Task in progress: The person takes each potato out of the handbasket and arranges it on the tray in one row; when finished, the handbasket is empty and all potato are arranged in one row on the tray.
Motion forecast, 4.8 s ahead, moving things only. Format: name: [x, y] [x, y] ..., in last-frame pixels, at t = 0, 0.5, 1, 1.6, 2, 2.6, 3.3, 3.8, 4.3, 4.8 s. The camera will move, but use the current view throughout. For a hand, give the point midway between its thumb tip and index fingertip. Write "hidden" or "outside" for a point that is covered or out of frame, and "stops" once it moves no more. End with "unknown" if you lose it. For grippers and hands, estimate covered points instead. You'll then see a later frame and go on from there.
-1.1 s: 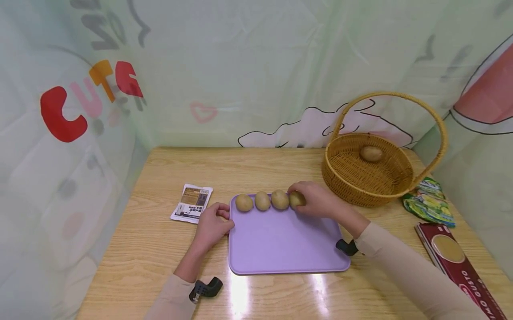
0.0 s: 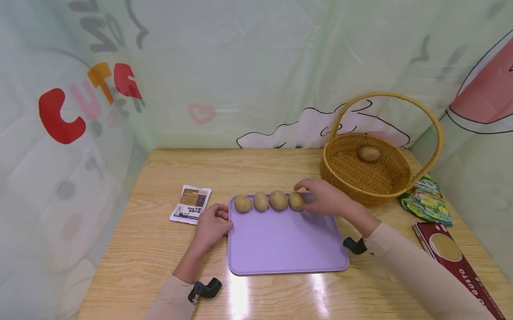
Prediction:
yellow-brown potato: [369, 154] [369, 154] [368, 153] [367, 152] [366, 151] [366, 156] [361, 167] [357, 164] [355, 162] [340, 170]
right hand: [310, 197] [330, 179] [348, 156] [364, 145] [369, 146] [372, 153] [367, 164] [363, 161] [363, 162] [350, 170]

